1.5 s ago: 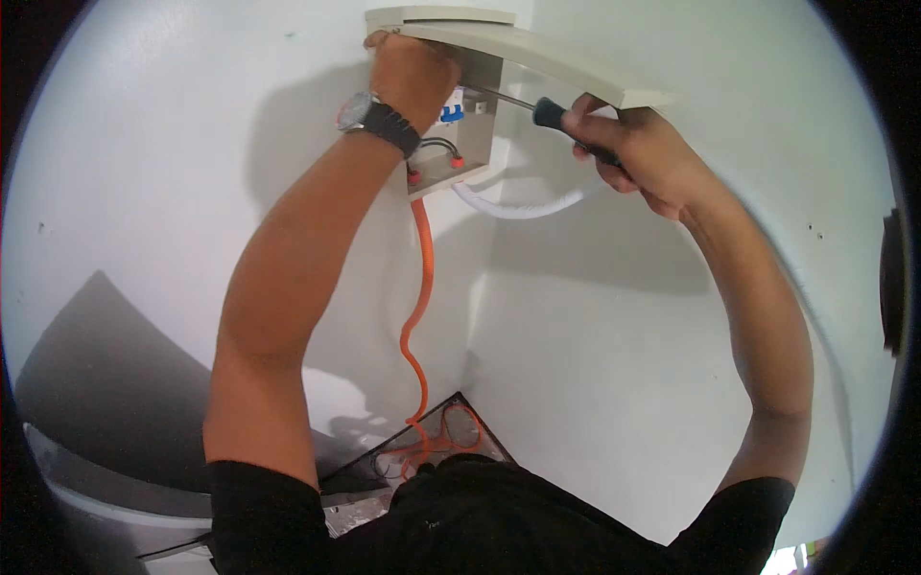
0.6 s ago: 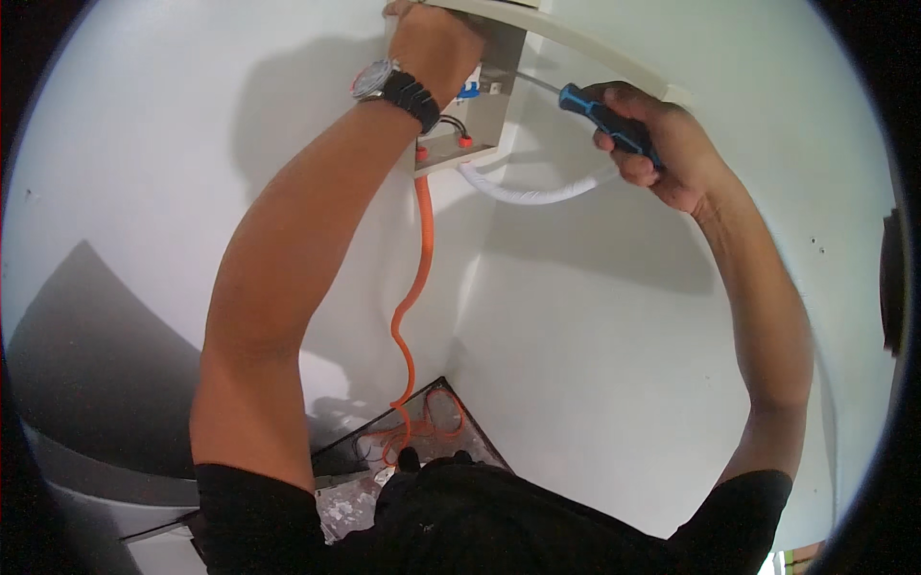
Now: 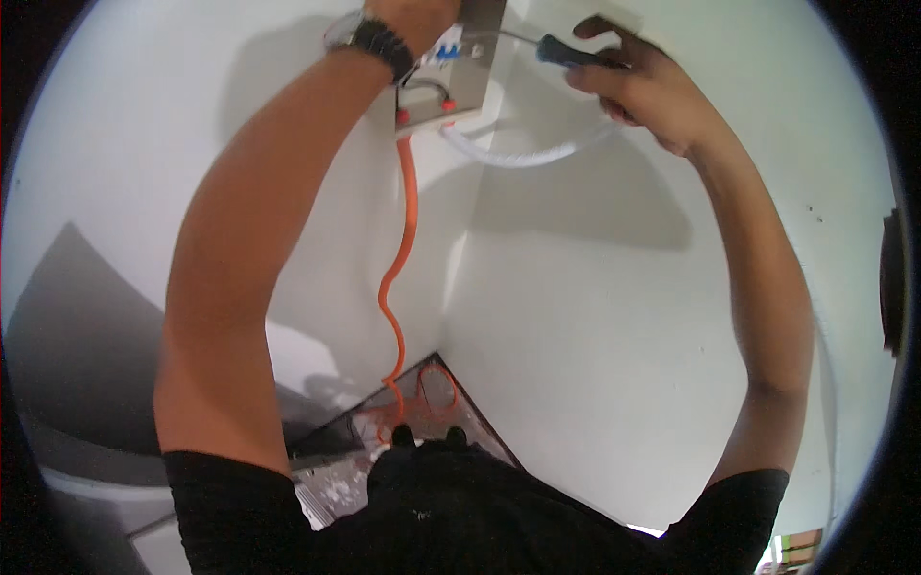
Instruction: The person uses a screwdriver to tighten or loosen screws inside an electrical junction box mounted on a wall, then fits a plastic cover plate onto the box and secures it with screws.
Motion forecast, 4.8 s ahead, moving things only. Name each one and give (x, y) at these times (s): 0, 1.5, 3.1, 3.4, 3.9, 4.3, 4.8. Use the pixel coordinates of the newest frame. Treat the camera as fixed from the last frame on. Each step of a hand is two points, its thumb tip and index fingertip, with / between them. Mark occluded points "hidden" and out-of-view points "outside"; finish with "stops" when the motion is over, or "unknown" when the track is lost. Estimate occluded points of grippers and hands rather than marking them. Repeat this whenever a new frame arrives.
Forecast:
screwdriver with blue and black handle: (550, 50) (544, 44) hidden (547, 46) (526, 39) (529, 172) (462, 197)
left hand: outside (430, 3)/outside outside (412, 2)/(406, 6) outside (376, 17)/(377, 7) (426, 125)/(432, 80)
right hand: (579, 63)/(569, 42) (565, 69)/(562, 37) (559, 72)/(553, 50) (561, 56)/(557, 27) (538, 62)/(535, 30) (527, 202)/(542, 169) (454, 222)/(466, 200)

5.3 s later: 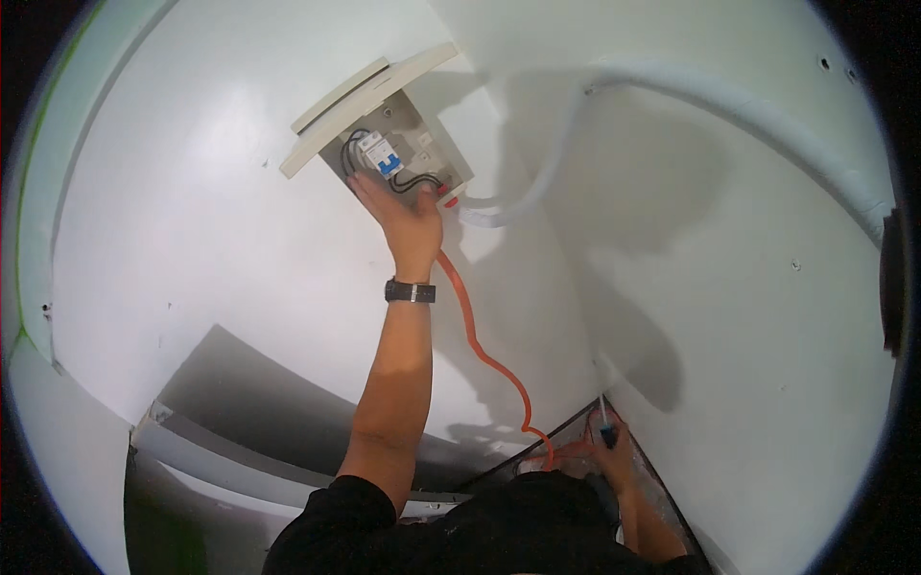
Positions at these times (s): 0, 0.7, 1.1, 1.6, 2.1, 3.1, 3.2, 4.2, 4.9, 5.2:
screwdriver with blue and black handle: (607, 430) (622, 432) (623, 451) (637, 467) (608, 463) (626, 472) (628, 475) (648, 462) (642, 477) (641, 473)
left hand: (426, 189)/(361, 175) (419, 165)/(364, 151) (420, 191)/(380, 174) (428, 184)/(389, 165) (438, 188)/(394, 163) (466, 185)/(419, 161) (457, 184)/(406, 161) (415, 151)/(373, 124) (418, 182)/(378, 155) (428, 190)/(388, 164)
right hand: (599, 441)/(614, 422) (619, 441)/(629, 427) (615, 459)/(630, 444) (631, 475)/(644, 464) (599, 474)/(611, 464) (609, 484)/(623, 475) (613, 482)/(626, 474) (638, 470)/(647, 461) (635, 484)/(648, 477) (633, 478)/(644, 471)

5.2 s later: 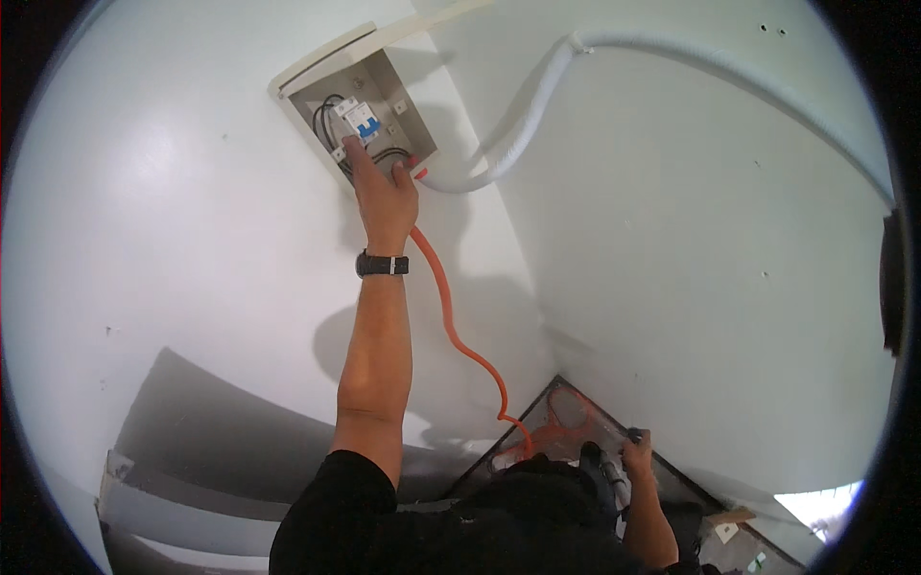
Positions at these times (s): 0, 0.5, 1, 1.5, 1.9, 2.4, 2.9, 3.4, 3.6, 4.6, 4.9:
screwdriver with blue and black handle: (635, 434) (600, 379) (648, 411) (676, 455) (618, 390) (682, 441) (670, 473) (683, 454) (678, 451) (602, 386) (579, 388)
left hand: (403, 164)/(360, 138) (542, 432)/(549, 425) (539, 391)/(543, 384) (593, 370)/(599, 362) (567, 353)/(572, 348) (554, 416)/(581, 401) outside/(538, 571) outside outside (598, 354)/(609, 366) (583, 352)/(592, 359)
right hand: (628, 441)/(636, 432) (593, 382)/(599, 378) (674, 400)/(672, 403) (692, 439)/(688, 440) (611, 404)/(615, 381) (682, 425)/(683, 425) (667, 468)/(675, 466) (672, 461)/(680, 455) (667, 457)/(676, 450) (614, 392)/(616, 395) (730, 436)/(740, 437)

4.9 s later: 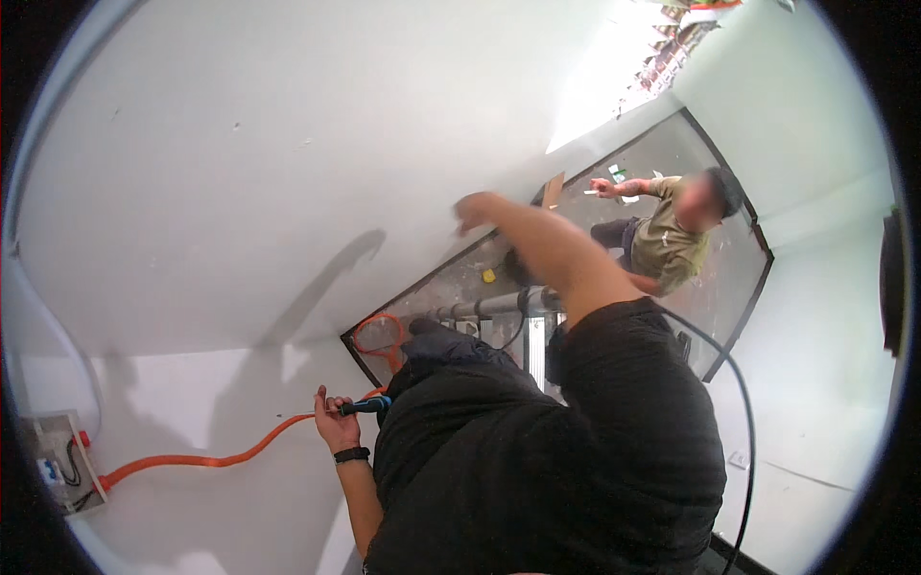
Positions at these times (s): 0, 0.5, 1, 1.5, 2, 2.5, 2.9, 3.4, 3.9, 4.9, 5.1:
screwdriver with blue and black handle: (348, 408) (353, 401) (354, 408) (262, 429) (151, 506) (130, 530) (127, 530) (126, 536) (128, 533) (192, 494) (203, 488)
beige cover plate with square cutout: (594, 191) (603, 162) (409, 261) (212, 385) (118, 439) (101, 466) (99, 464) (100, 468) (101, 467) (168, 434) (174, 442)
left hand: (311, 396)/(321, 387) (317, 385)/(322, 373) (346, 373)/(344, 360) (239, 404)/(239, 394) (136, 478)/(130, 493) (115, 509)/(119, 538) (110, 509)/(112, 527) (110, 516)/(112, 533) (113, 512)/(114, 530) (165, 489)/(154, 488) (172, 496)/(153, 479)
right hand: (463, 237)/(470, 223) (588, 193)/(583, 181) (475, 216)/(462, 188) (252, 325)/(229, 300) (129, 393)/(112, 379) (97, 422)/(94, 403) (94, 422)/(93, 405) (94, 430)/(93, 407) (94, 427)/(88, 407) (148, 361)/(160, 371) (165, 370)/(187, 403)

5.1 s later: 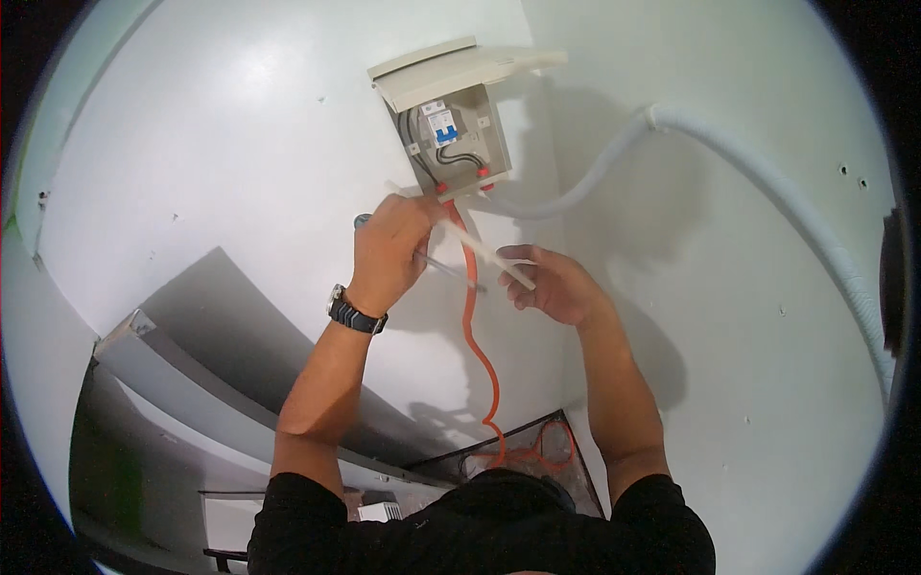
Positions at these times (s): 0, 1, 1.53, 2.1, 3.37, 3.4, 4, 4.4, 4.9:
screwdriver with blue and black handle: (424, 259) (401, 234) (404, 211) (390, 131) (384, 122) (384, 123) (379, 133) (385, 135) (389, 133)
beige cover plate with square cutout: (469, 240) (477, 194) (481, 151) (451, 130) (442, 129) (442, 131) (434, 132) (447, 129) (451, 127)
left hand: (420, 222)/(435, 210) (410, 222)/(425, 200) (434, 196)/(430, 183) (419, 128)/(392, 100) (403, 120)/(374, 94) (404, 119)/(375, 95) (411, 123)/(373, 101) (425, 121)/(382, 103) (427, 127)/(384, 105)
right hand: (535, 243)/(504, 256) (515, 224)/(512, 203) (477, 207)/(485, 182) (413, 174)/(421, 141) (438, 152)/(453, 123) (438, 152)/(454, 122) (446, 173)/(467, 138) (453, 173)/(474, 139) (457, 175)/(478, 138)

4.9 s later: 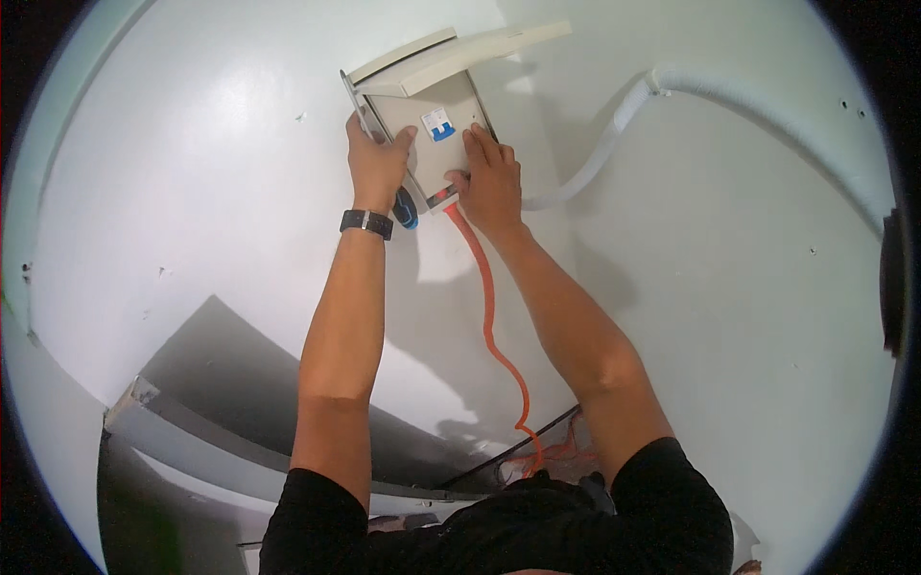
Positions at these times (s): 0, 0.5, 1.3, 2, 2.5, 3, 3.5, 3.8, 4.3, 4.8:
screwdriver with blue and black handle: (376, 144) (391, 202) (724, 568) outside outside outside outside outside (655, 430) (601, 358)
left hand: (415, 131)/(365, 116) (407, 165)/(386, 152) (642, 461)/(649, 468) (655, 499)/(656, 506) (660, 500)/(660, 510) (679, 550)/(670, 566) (653, 554)/(652, 555) (688, 516)/(687, 525) (643, 421)/(652, 425) (491, 256)/(510, 267)
right hand: (453, 176)/(469, 134) (475, 239)/(490, 199) outside outside outside outside outside outside (644, 431)/(659, 425) (610, 381)/(604, 339)

